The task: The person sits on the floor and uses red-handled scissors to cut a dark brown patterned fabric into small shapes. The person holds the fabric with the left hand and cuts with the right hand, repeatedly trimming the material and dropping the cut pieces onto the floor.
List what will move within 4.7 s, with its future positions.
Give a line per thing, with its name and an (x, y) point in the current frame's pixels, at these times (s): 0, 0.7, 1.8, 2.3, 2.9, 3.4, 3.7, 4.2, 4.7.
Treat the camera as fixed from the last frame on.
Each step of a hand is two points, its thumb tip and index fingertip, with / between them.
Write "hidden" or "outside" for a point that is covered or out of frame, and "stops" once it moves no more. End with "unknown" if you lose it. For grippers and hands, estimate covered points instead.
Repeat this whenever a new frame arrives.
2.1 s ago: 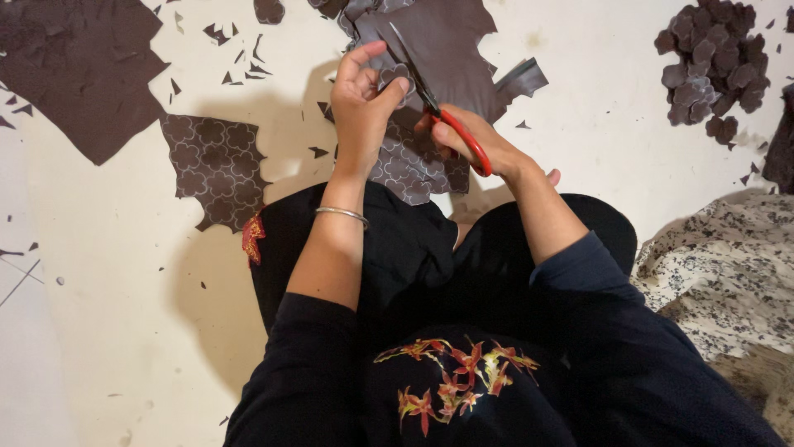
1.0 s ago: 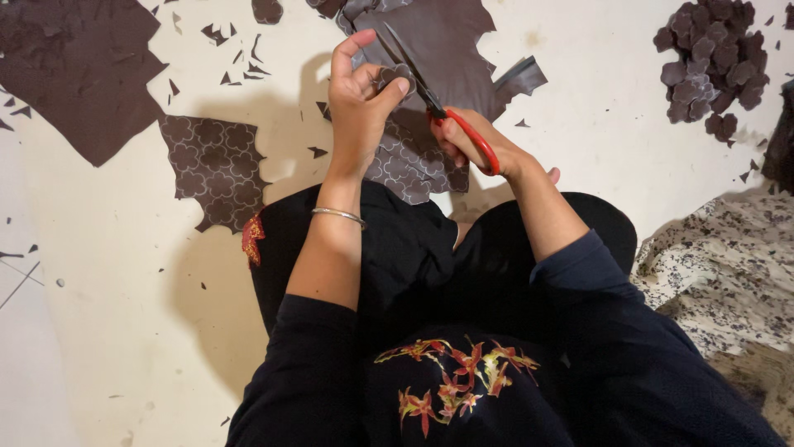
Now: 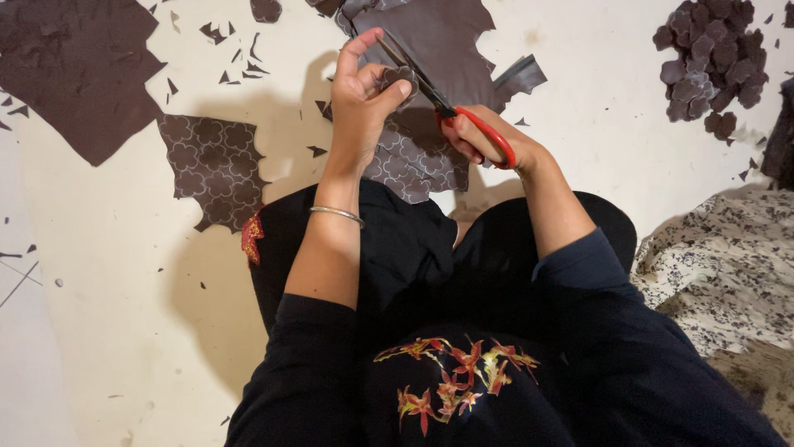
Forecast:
red-handled scissors: (447, 109) (450, 111) (462, 79) (455, 84) (434, 105) stops
small brown flower-shaped fabric piece: (398, 83) (402, 88) (410, 98) (419, 99) (392, 76) stops
left hand: (406, 84)/(380, 32) (408, 88)/(376, 27) (417, 106)/(402, 52) (422, 93)/(424, 85) (406, 80)/(400, 64) (408, 78)/(396, 61) stops
right hand: (461, 117)/(462, 143) (472, 120)/(472, 149) (446, 97)/(446, 102) (434, 108)/(439, 111) (433, 127)/(423, 125) (443, 128)/(422, 130) (446, 129)/(422, 133) (448, 123)/(430, 139) (439, 129)/(427, 137)

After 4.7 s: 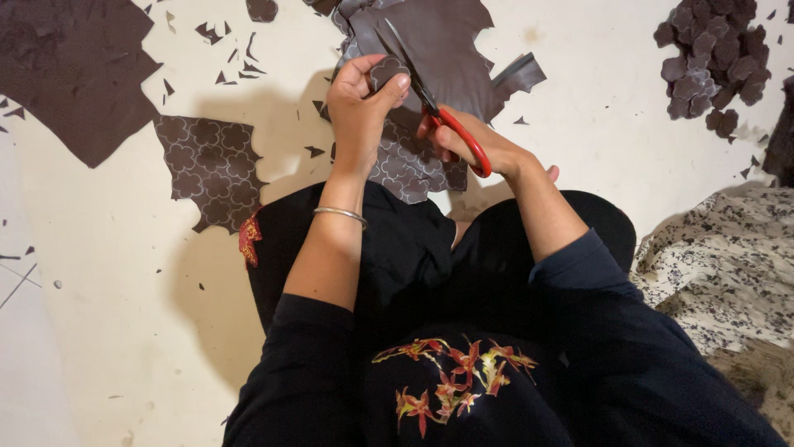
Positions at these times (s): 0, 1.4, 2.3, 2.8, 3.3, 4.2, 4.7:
left hand: (404, 75)/(389, 60) (398, 74)/(392, 61) (394, 72)/(393, 71) (391, 70)/(393, 74) (392, 72)/(394, 77) (398, 80)/(398, 86) (398, 80)/(395, 88)
right hand: (438, 129)/(426, 136) (458, 129)/(457, 142) (457, 127)/(447, 145) (457, 126)/(446, 145) (462, 125)/(454, 145) (464, 133)/(439, 146) (462, 135)/(438, 147)

